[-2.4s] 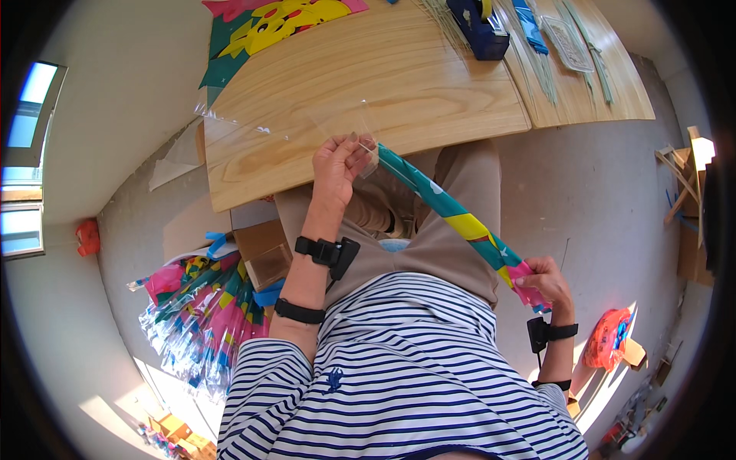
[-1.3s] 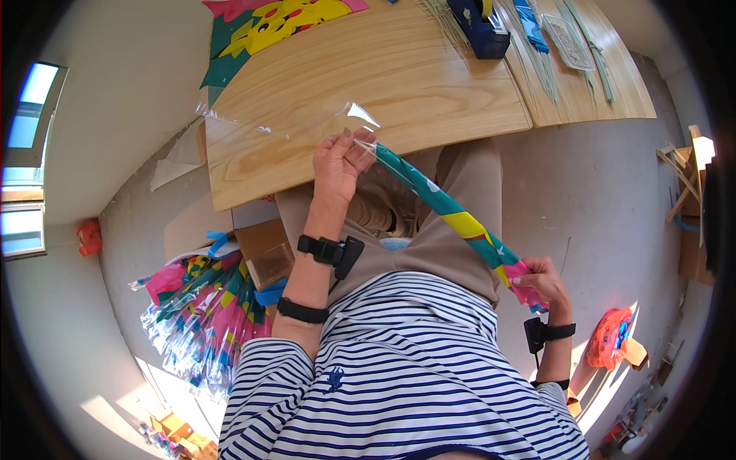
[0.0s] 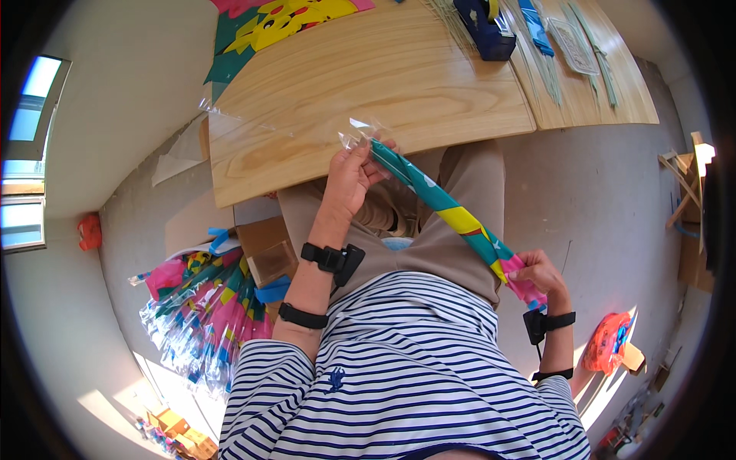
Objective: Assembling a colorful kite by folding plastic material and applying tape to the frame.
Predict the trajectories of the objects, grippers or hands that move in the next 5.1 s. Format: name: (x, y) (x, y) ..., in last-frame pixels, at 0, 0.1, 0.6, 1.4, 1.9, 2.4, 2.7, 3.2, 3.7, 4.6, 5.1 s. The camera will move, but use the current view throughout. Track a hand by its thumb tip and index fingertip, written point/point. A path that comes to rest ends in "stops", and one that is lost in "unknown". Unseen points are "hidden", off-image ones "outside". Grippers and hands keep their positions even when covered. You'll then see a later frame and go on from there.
rolled green, yellow and pink kite: (459, 219) (458, 218) (458, 221) (443, 198) (379, 146) (377, 152) (349, 139) (351, 130) (338, 127) (302, 86) (294, 87)
long clear plastic sleeve: (293, 124) (292, 125) (290, 128) (305, 130) (316, 107) (320, 107) (289, 101) (312, 103) (310, 116) (295, 86) (295, 96)
left hand: (362, 141)/(379, 137) (362, 142)/(377, 137) (367, 147)/(366, 140) (387, 150)/(405, 152) (397, 167)/(401, 165) (403, 155)/(403, 144) (351, 120)/(348, 111) (386, 141)/(384, 132) (395, 151)/(392, 139) (368, 123)/(371, 118) (362, 135)/(366, 130)
right hand: (508, 276)/(505, 269) (509, 275)/(506, 268) (510, 277)/(507, 270) (499, 257)/(496, 251) (449, 205)/(448, 203) (446, 221)/(447, 216) (477, 237)/(468, 235) (466, 217)/(457, 218) (459, 221)/(455, 222) (395, 159)/(393, 163) (401, 178)/(400, 183)

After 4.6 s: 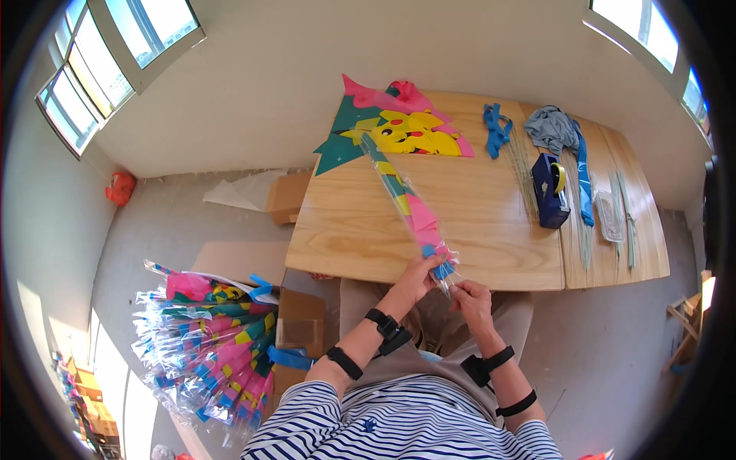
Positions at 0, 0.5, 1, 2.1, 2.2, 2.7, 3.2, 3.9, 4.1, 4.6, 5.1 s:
rolled green, yellow and pink kite: (406, 204) (397, 201) (381, 179) (379, 179) (381, 179) (380, 180) (380, 180) (390, 188) stops
long clear plastic sleeve: (406, 204) (401, 211) (387, 189) (385, 191) (387, 191) (388, 194) (387, 193) (396, 205) stops
thin translucent adhesive backing strip: hidden hidden hidden hidden hidden hidden (423, 257) (428, 314) (434, 317) (440, 323) (440, 315)
left hand: (444, 255)/(445, 251) (433, 261)/(436, 258) (413, 282)/(414, 287) (412, 264)/(419, 248) (413, 264)/(419, 247) (413, 263)/(418, 246) (413, 264)/(419, 246) (418, 285)/(424, 278) (421, 303)/(425, 298) (423, 305)/(426, 299) (431, 305)/(433, 299)
right hand: (454, 290)/(451, 292) (453, 306)/(450, 309) (430, 271)/(428, 267) (421, 280)/(417, 279) (422, 282)/(418, 278) (430, 286)/(429, 280) (424, 283)/(422, 280) (444, 316)/(440, 316) (452, 318)/(448, 315) (456, 313)/(452, 311) (455, 305)/(449, 296)

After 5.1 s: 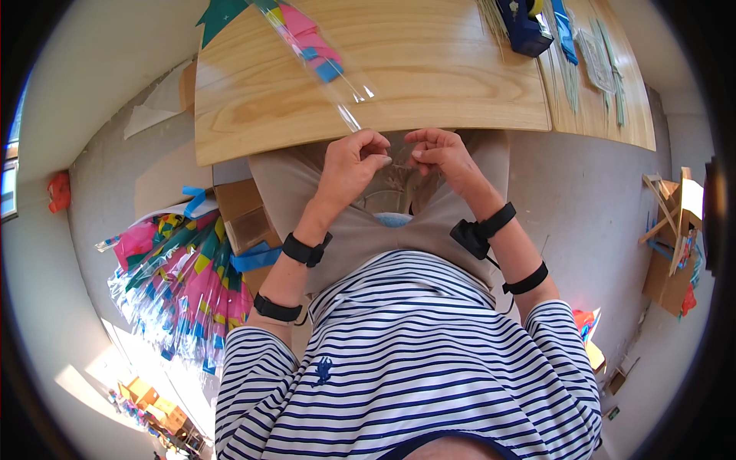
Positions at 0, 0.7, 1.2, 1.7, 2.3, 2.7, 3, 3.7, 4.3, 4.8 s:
thin translucent adhesive backing strip: (399, 167) (400, 149) (402, 145) (410, 164) (406, 147) (406, 129) (410, 132) (409, 150) (405, 162) (408, 155)
left hand: (383, 158)/(384, 148) (391, 154)/(391, 137) (392, 155)/(393, 132) (386, 159)/(387, 139) (393, 157)/(397, 138) (403, 158)/(410, 132) (401, 159)/(408, 138) (401, 155)/(400, 141) (401, 161)/(403, 145) (403, 155)/(406, 142)
right hand: (415, 152)/(405, 139) (409, 144)/(398, 132) (412, 138)/(402, 127) (426, 135)/(418, 125) (422, 132)/(413, 122) (416, 127)/(405, 117) (423, 118)/(411, 108) (420, 159)/(421, 152) (412, 159)/(413, 157) (412, 156)/(414, 158)

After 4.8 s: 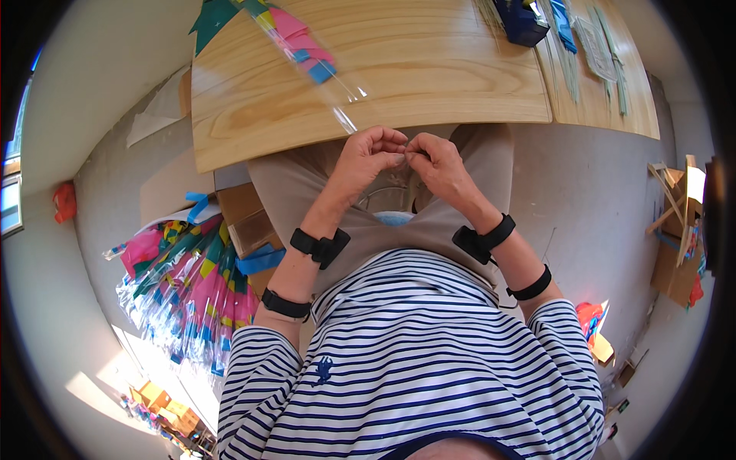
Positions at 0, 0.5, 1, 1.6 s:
left hand: (400, 154)/(403, 140) (396, 159)/(400, 139) (395, 160)/(401, 140) (360, 147)/(359, 131)
right hand: (410, 155)/(412, 156) (411, 165)/(406, 155) (408, 165)/(409, 161) (419, 151)/(424, 146)

